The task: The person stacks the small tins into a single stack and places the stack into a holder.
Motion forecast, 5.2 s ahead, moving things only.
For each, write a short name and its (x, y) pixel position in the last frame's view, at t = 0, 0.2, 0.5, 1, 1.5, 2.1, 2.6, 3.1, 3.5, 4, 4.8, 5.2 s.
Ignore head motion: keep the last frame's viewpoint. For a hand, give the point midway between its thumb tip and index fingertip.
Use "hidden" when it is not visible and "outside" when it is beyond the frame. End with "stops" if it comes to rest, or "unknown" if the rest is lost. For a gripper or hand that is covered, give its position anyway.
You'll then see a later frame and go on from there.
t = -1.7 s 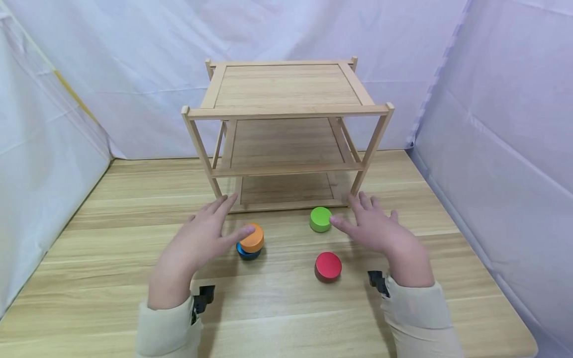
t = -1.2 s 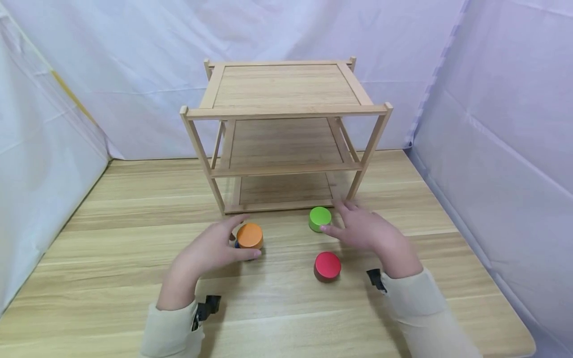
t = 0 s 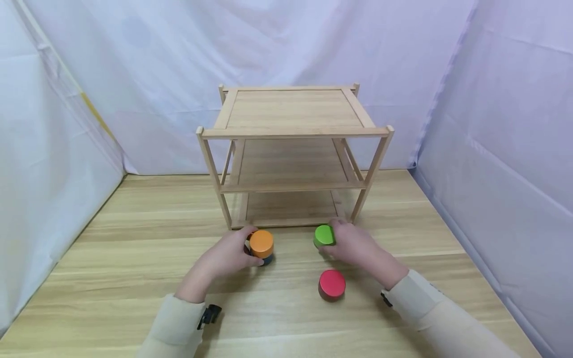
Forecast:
green round tin: (324, 237) (327, 234) (327, 234) (312, 228) (286, 226) (278, 232) stops
orange round tin: (261, 244) (264, 241) (269, 240) (274, 241) (275, 243) (276, 250) stops
blue round tin: (265, 259) (268, 257) (272, 256) (276, 257) stops
left hand: (261, 249) (264, 248) (270, 248) (272, 252) (275, 255) (277, 254) (278, 255) (279, 254) (279, 255) (279, 255) (277, 255) (275, 256)
right hand: (327, 240) (329, 239) (329, 235) (314, 234) (288, 232) (280, 239) (279, 240) (281, 239) (281, 236) (284, 232) (310, 267) (326, 285)

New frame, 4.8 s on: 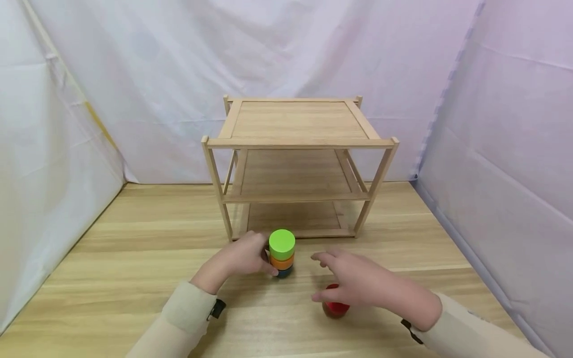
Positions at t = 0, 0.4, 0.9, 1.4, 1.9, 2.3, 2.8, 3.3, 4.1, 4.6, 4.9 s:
red round tin: (336, 303) (336, 303) (336, 303) (335, 298) (334, 292) (333, 290) (335, 280) (333, 267) (319, 240) (300, 228) (292, 228)
right hand: (314, 280) (331, 299) (339, 309) (339, 306) (336, 302) (335, 300) (338, 288) (336, 274) (320, 247) (300, 235) (291, 234)

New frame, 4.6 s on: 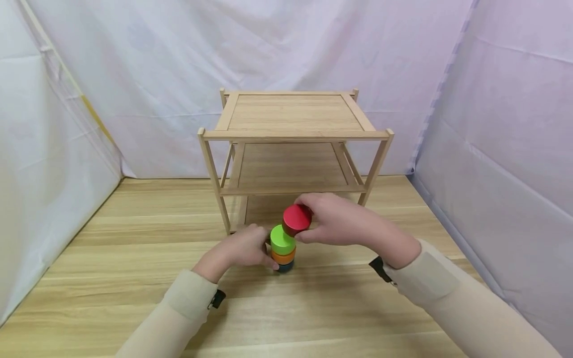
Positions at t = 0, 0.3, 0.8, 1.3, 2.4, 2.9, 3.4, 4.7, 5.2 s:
green round tin: (282, 241) (282, 241) (282, 241) (282, 241) (282, 241) (282, 241) (282, 241) (283, 238) (289, 225)
red round tin: (296, 221) (288, 221) (285, 225) (284, 228) (283, 229) (283, 229) (283, 229) (285, 228) (286, 220)
right hand: (296, 228) (288, 227) (284, 232) (283, 228) (295, 235) (293, 259) (289, 265) (286, 263) (291, 257)

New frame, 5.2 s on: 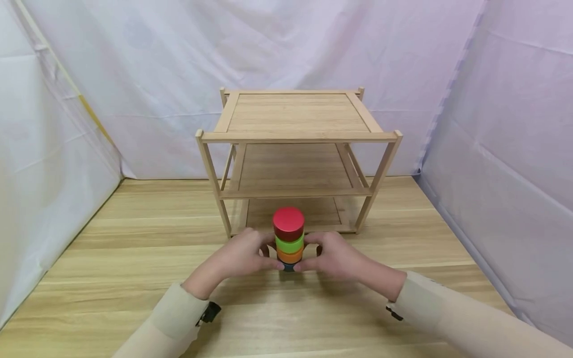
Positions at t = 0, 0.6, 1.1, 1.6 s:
green round tin: (289, 245) (300, 229) (306, 207) (310, 179)
red round tin: (288, 224) (301, 203) (305, 176) (310, 143)
orange round tin: (289, 257) (299, 244) (305, 228) (309, 204)
blue round tin: (289, 266) (298, 257) (304, 246) (307, 226)
left hand: (285, 261) (294, 252) (299, 238) (301, 217)
right hand: (293, 263) (303, 253) (313, 239) (316, 216)

